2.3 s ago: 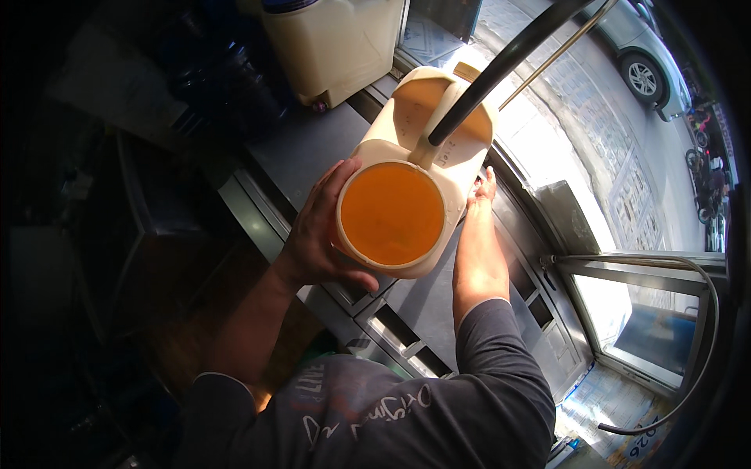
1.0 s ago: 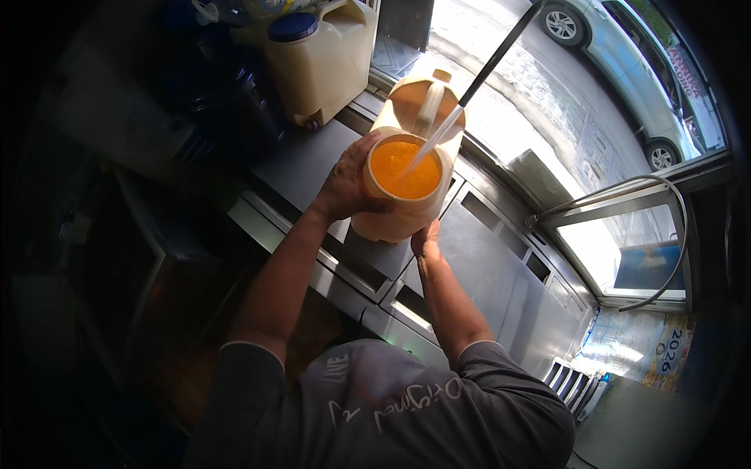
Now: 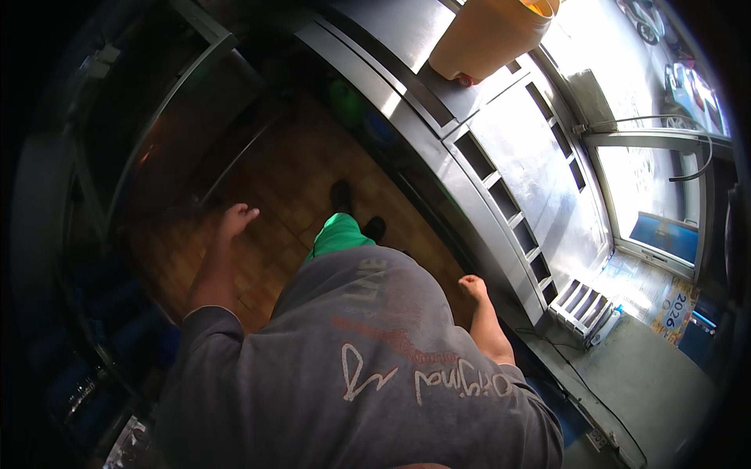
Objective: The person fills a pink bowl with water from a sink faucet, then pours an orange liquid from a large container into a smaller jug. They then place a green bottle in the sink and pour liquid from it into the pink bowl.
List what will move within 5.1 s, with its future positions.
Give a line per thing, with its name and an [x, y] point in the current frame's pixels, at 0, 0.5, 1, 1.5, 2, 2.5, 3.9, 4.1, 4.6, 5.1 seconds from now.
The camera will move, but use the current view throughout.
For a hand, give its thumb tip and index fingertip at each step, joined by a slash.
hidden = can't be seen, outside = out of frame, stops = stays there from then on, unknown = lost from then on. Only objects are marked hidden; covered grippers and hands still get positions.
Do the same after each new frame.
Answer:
green plastic water jug: [345, 101] [345, 101] [345, 101] [345, 101] [303, 141] [171, 18] [125, 140] [127, 136] [126, 136] [134, 134]
large round green lid: hidden hidden hidden hidden [304, 99] hidden [117, 103] [119, 102] [120, 101] [131, 97]
left hand: [257, 211]/[245, 206] [187, 113]/[166, 96] [186, 107]/[174, 92] [182, 115]/[170, 97] [190, 100]/[176, 92] [152, 87]/[157, 83] [111, 167]/[111, 174] [108, 165]/[108, 169] [104, 164]/[109, 172] [112, 159]/[113, 161]
right hand: [457, 278]/[461, 279] [409, 227]/[414, 227] [352, 123]/[363, 123] [356, 101]/[365, 101] [333, 132]/[338, 124] unknown

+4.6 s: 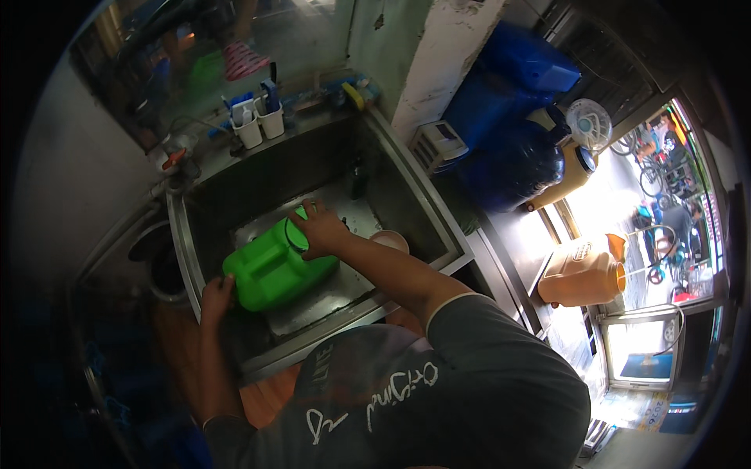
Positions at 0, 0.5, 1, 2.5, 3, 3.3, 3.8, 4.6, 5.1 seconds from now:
green plastic water jug: [279, 265] [297, 273] [304, 272] [298, 282] [303, 273] [304, 272] [303, 271] [302, 263] [295, 251]
large round green lid: [305, 230] [334, 242] [341, 246] [341, 246] [335, 248] [338, 246] [339, 246] [340, 162] hidden
small green cap: [224, 281] [242, 283] [244, 285] [236, 301] [215, 275] [274, 247] [280, 245] [343, 154] hidden
left hand: [232, 278]/[228, 285] [250, 281]/[242, 279] [253, 289]/[240, 283] [244, 301]/[235, 297] [228, 266]/[220, 273] [288, 246]/[269, 242] [291, 248]/[274, 240] [370, 258]/[355, 237] [240, 241]/[241, 230]
right hand: [309, 259]/[293, 214] [329, 275]/[322, 225] [451, 57]/[454, 57] outside [327, 256]/[316, 215] [331, 275]/[313, 240] [347, 272]/[319, 232] [358, 157]/[355, 163] [348, 157]/[350, 145]

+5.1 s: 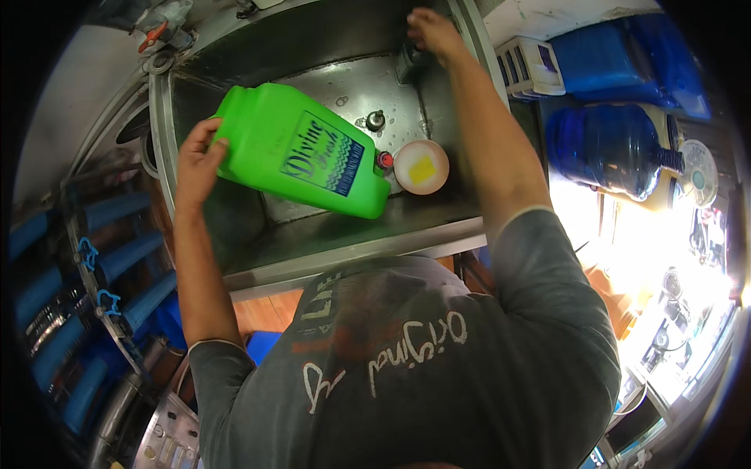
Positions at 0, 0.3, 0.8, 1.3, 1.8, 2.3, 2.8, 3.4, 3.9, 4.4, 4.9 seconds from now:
green plastic water jug: [303, 150] [306, 146] [306, 173] [304, 174] [302, 176] [300, 180] [298, 180] [301, 161] stops
printed plastic seal wrapper: [384, 161] [382, 127] [373, 146] [377, 147] [374, 149] [367, 151] [360, 139] [359, 131] [437, 177] [313, 179] [145, 150]
left hand: [225, 140]/[229, 124] [217, 147]/[212, 132] [370, 146]/[361, 139] [371, 148]/[363, 140] [363, 146]/[365, 139] [352, 147]/[352, 143] [353, 135]/[351, 134] [347, 119]/[346, 120] [352, 123]/[351, 121] [268, 158]/[270, 151] [150, 146]/[146, 149]
right hand: [408, 39]/[416, 24] [386, 170]/[401, 142] [377, 203]/[388, 161] [375, 203]/[390, 162] [374, 204]/[390, 164] [366, 164]/[378, 137] [362, 148]/[371, 142] [365, 139]/[372, 137] [442, 164]/[446, 164] [315, 169]/[310, 176] [437, 224]/[442, 218]

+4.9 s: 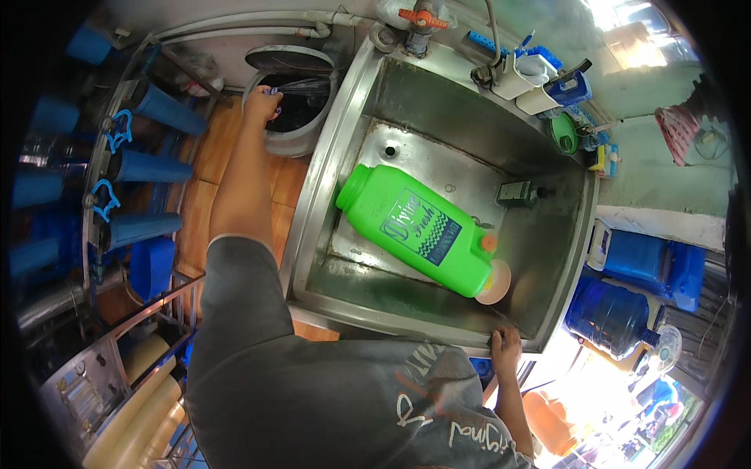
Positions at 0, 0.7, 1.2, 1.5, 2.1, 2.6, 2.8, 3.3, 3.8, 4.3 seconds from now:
orange plastic water jug: [557, 420] [557, 420] [557, 420] [557, 420] [557, 420] [563, 429] [564, 432] [568, 434] stops
left hand: [281, 93]/[271, 91] [261, 57]/[263, 55] [492, 191]/[486, 182] [519, 361]/[519, 357] [565, 419]/[582, 411] [557, 439]/[582, 425] [556, 444]/[585, 427] [553, 447]/[580, 431] stops
right hand: [497, 333]/[499, 329] [488, 327]/[492, 323] [492, 340]/[496, 332] [445, 406]/[445, 403] [360, 432]/[359, 432] [431, 438]/[428, 436] [450, 434]/[449, 432] [533, 414]/[534, 412] [563, 394]/[563, 392] [566, 393]/[566, 392]

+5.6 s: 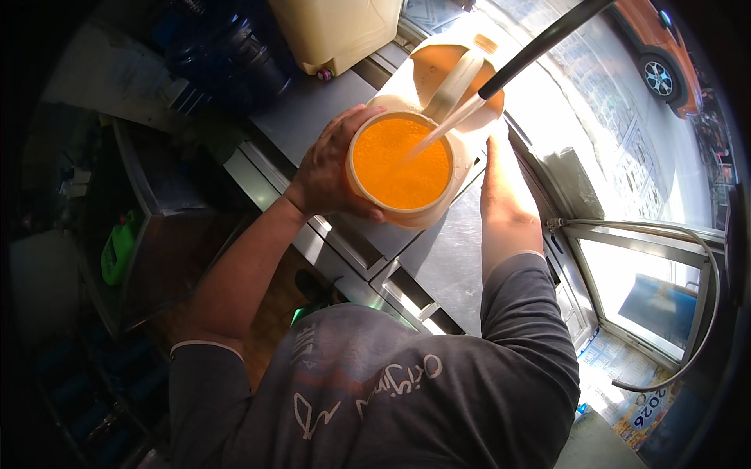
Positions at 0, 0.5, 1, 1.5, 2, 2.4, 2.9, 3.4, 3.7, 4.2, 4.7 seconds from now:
left hand: [386, 225]/[379, 112] [417, 249]/[420, 262] [453, 218]/[473, 248] [448, 241]/[468, 259] [384, 233]/[351, 121] [390, 228]/[369, 114] [393, 226]/[370, 114] unknown

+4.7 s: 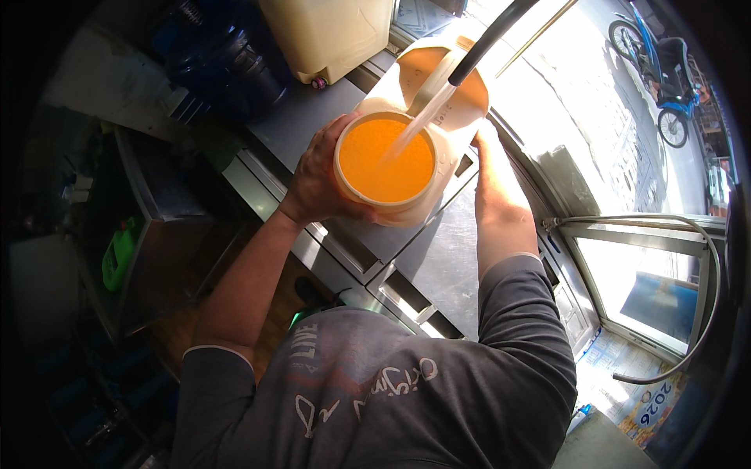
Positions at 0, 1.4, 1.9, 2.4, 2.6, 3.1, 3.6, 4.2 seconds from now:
left hand: [378, 222]/[354, 118] [378, 222]/[355, 117] [377, 224]/[354, 118] [376, 226]/[355, 119] [376, 225]/[353, 119] [376, 225]/[351, 119] [332, 175]/[364, 112] [385, 93]/[400, 104]
right hand: [464, 123]/[471, 118] [469, 134]/[479, 118] [472, 139]/[481, 121] [473, 145]/[482, 124] [472, 146]/[482, 125] [469, 154]/[481, 132] [459, 167]/[474, 150] [414, 210]/[396, 192]

